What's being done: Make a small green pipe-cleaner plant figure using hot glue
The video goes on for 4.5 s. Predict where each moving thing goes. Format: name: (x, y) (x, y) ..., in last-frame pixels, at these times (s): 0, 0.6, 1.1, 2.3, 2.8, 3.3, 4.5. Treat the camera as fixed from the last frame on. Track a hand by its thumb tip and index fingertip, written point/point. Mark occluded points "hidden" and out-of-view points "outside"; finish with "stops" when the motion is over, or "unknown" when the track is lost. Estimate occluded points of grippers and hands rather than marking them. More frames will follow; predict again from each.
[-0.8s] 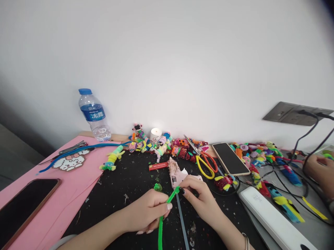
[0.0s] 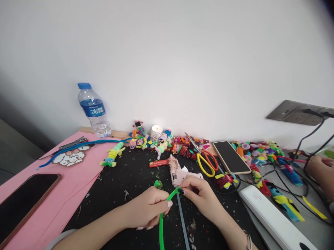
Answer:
right hand: (180, 188)/(182, 193) (180, 191)/(177, 196) (182, 186)/(181, 192) (183, 186)/(180, 190) (183, 189)/(176, 187) (187, 182)/(188, 199) (176, 192)/(178, 203)

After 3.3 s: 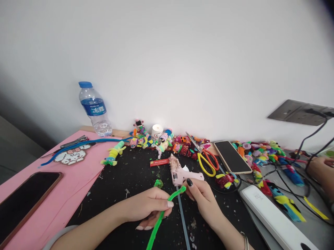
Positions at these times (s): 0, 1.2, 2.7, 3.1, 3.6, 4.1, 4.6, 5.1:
green pipe cleaner: (162, 214) (162, 216) (159, 215) (153, 209) (158, 216) (162, 217) (163, 218) (165, 214)
left hand: (175, 204)/(165, 216) (175, 205)/(166, 219) (173, 201)/(165, 213) (168, 193)/(160, 205) (172, 205)/(164, 218) (175, 206)/(165, 220) (176, 206)/(166, 221) (176, 201)/(167, 215)
right hand: (188, 181)/(189, 198) (177, 191)/(179, 202) (190, 176)/(192, 185) (184, 181)/(189, 192) (181, 187)/(179, 205) (179, 192)/(181, 204) (176, 192)/(182, 206) (181, 192)/(181, 200)

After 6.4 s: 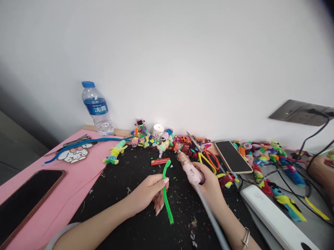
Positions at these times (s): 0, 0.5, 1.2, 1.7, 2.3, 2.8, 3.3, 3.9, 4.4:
pink hot glue gun: (190, 170) (189, 180) stops
right hand: (192, 177)/(190, 166) (188, 185)/(186, 183) (186, 184)/(188, 184) (186, 184)/(188, 185) (186, 186)/(189, 186) (186, 185)/(190, 187) (186, 184)/(192, 186) (187, 182)/(193, 185) (186, 184)/(194, 187)

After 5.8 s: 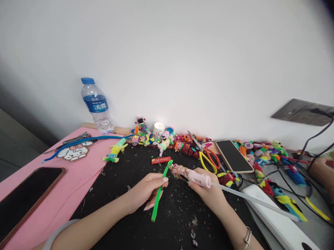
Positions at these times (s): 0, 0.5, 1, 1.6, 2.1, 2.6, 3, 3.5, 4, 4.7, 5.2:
green pipe cleaner: (159, 190) (158, 183) (163, 208) stops
pink hot glue gun: (193, 176) (190, 171) (183, 171) stops
left hand: (168, 177)/(164, 188) (166, 171)/(161, 183) (176, 193)/(168, 206) (177, 198)/(168, 212) (175, 195)/(167, 208) (175, 195)/(166, 207) (174, 195)/(167, 207) (174, 197)/(167, 208) (177, 198)/(167, 212) (176, 195)/(167, 208) (177, 197)/(168, 211)
right hand: (189, 180)/(192, 181) (191, 177)/(190, 170) (192, 179)/(185, 174) (184, 183)/(179, 187) (187, 181)/(181, 178) (185, 184)/(179, 181) (184, 184)/(181, 185) (185, 185)/(181, 185) (183, 186)/(180, 185) (184, 189)/(177, 184) (182, 188)/(176, 184)

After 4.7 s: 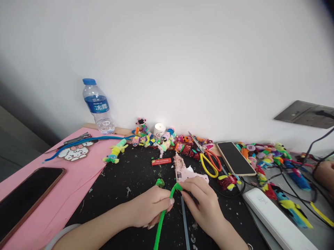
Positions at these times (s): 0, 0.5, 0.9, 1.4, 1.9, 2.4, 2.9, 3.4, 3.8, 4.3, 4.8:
left hand: (176, 198)/(167, 212) (177, 200)/(168, 215) (176, 200)/(168, 213) (176, 203)/(168, 217) (175, 206)/(165, 221) (175, 206)/(166, 220) (177, 206)/(169, 221) (174, 195)/(167, 209) stops
right hand: (184, 192)/(178, 187) (183, 191)/(176, 187) (182, 193)/(173, 185) (180, 191)/(177, 191) (179, 195)/(174, 190) (178, 197)/(176, 196) (179, 195)/(178, 194) (194, 185)/(191, 167) (196, 177)/(198, 190) (188, 183)/(190, 186) (193, 176)/(192, 191)

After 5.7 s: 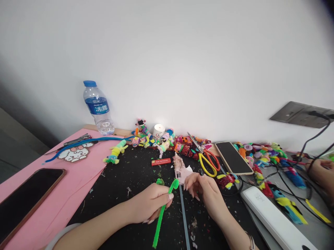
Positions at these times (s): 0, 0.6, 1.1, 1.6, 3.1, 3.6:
left hand: (174, 194)/(166, 208) (175, 196)/(166, 209) (176, 201)/(166, 214) (176, 202)/(166, 215) (176, 201)/(166, 215) (173, 195)/(166, 208)
right hand: (197, 173)/(189, 190) (190, 176)/(196, 198) (181, 193)/(178, 191) (181, 196)/(178, 190) (180, 195)/(179, 191) (185, 185)/(185, 185)

